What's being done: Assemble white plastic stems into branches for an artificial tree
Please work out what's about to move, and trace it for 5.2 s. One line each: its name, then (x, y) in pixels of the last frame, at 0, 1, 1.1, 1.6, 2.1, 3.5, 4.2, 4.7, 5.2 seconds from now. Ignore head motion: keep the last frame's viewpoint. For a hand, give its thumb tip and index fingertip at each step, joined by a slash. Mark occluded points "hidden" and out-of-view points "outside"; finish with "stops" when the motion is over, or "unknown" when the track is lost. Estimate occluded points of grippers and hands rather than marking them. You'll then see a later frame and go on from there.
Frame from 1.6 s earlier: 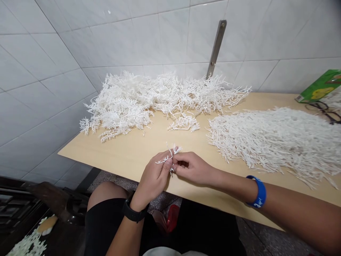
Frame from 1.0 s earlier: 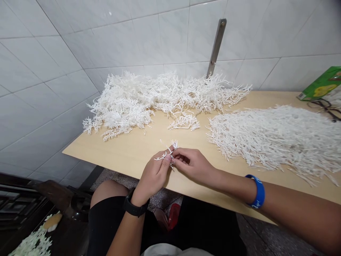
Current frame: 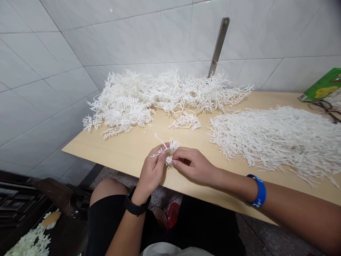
white plastic branching sprig: (168, 150) (161, 144) (161, 146) (172, 152) (171, 149) (166, 150) (156, 145) (154, 145) (166, 149)
left hand: (165, 151)/(171, 146) (154, 145)/(162, 136) (159, 148)/(164, 135) (173, 158)/(178, 142) (171, 153)/(173, 156) (166, 151)/(174, 154) (157, 146)/(165, 149) (154, 146)/(163, 145) (170, 153)/(177, 145)
right hand: (172, 162)/(173, 168) (178, 153)/(187, 162) (176, 158)/(175, 162) (173, 157)/(173, 161) (177, 156)/(173, 159) (171, 166)/(177, 174) (177, 159)/(189, 164) (176, 153)/(172, 152) (169, 165)/(167, 161)

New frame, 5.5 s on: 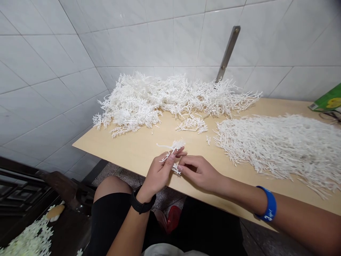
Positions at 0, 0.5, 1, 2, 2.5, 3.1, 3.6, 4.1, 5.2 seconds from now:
white plastic branching sprig: (174, 152) (172, 152) (161, 143) (159, 145) (163, 145) (173, 149) (171, 149) (158, 144) (183, 147)
left hand: (176, 155)/(184, 150) (173, 151)/(180, 157) (164, 144)/(175, 151) (161, 145)/(169, 146) (166, 145)/(173, 144) (174, 152)/(182, 144) (175, 151)/(180, 153) (164, 149)/(168, 145) (170, 151)/(169, 148)
right hand: (177, 166)/(182, 177) (177, 167)/(183, 178) (185, 159)/(194, 167) (196, 147)/(191, 135) (184, 153)/(178, 153) (175, 167)/(178, 171) (179, 171)/(186, 177) (195, 146)/(205, 152) (189, 146)/(187, 150)

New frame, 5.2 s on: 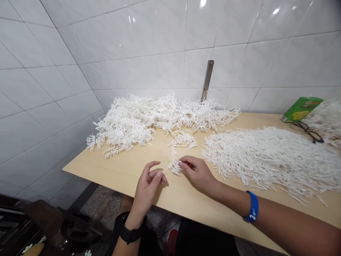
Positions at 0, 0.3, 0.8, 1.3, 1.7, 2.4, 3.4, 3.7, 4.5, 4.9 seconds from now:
white plastic branching sprig: (174, 165) (169, 170) (154, 173) (152, 171) (163, 175) (149, 168) (152, 169) (151, 170) (151, 172) (162, 177)
left hand: (161, 170)/(161, 166) (172, 189)/(177, 172) (159, 169)/(169, 174) (150, 168)/(166, 164) (167, 173)/(176, 168) (150, 166)/(161, 163) (156, 167)/(169, 174) (153, 167)/(164, 161) (150, 167)/(165, 165) (165, 174)/(175, 174)
right hand: (180, 163)/(179, 167) (178, 168)/(174, 169) (170, 195)/(178, 203) (182, 163)/(191, 171) (167, 183)/(172, 192) (180, 165)/(186, 166) (170, 190)/(179, 198) (178, 169)/(193, 175) (178, 171)/(189, 182) (166, 193)/(171, 202)

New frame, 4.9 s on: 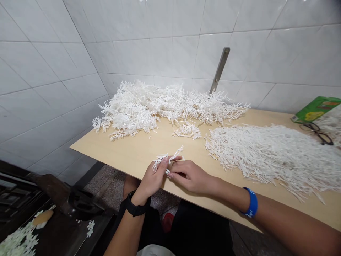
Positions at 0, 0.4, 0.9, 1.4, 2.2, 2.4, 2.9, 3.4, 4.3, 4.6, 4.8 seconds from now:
white plastic branching sprig: (166, 161) (156, 155) (155, 155) (151, 154) (162, 158) (166, 158) (170, 166) (172, 167) (174, 156) (167, 164) (165, 164)
left hand: (169, 158)/(179, 161) (156, 151)/(169, 150) (156, 150)/(169, 155) (152, 151)/(163, 149) (166, 155)/(172, 151) (168, 157)/(172, 157) (174, 165)/(171, 161) (176, 167)/(169, 148) (170, 163)/(178, 153) (174, 163)/(174, 151) (171, 161)/(174, 156)
right hand: (169, 176)/(172, 185) (182, 159)/(194, 166) (172, 178)/(184, 187) (173, 160)/(168, 155) (183, 156)/(182, 161) (187, 152)/(185, 148) (177, 162)/(172, 158) (173, 169)/(172, 167) (177, 160)/(178, 166) (174, 165)/(178, 172) (173, 170)/(178, 175)

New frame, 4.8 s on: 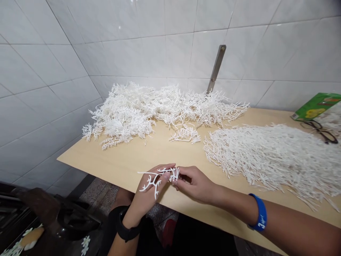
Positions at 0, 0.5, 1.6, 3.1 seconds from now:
left hand: (169, 174)/(172, 166) (161, 166)/(168, 158) (166, 168)/(175, 158) (173, 171)/(176, 158)
right hand: (172, 183)/(177, 188) (173, 181)/(170, 169) (171, 190)/(161, 176) (168, 183)/(161, 180)

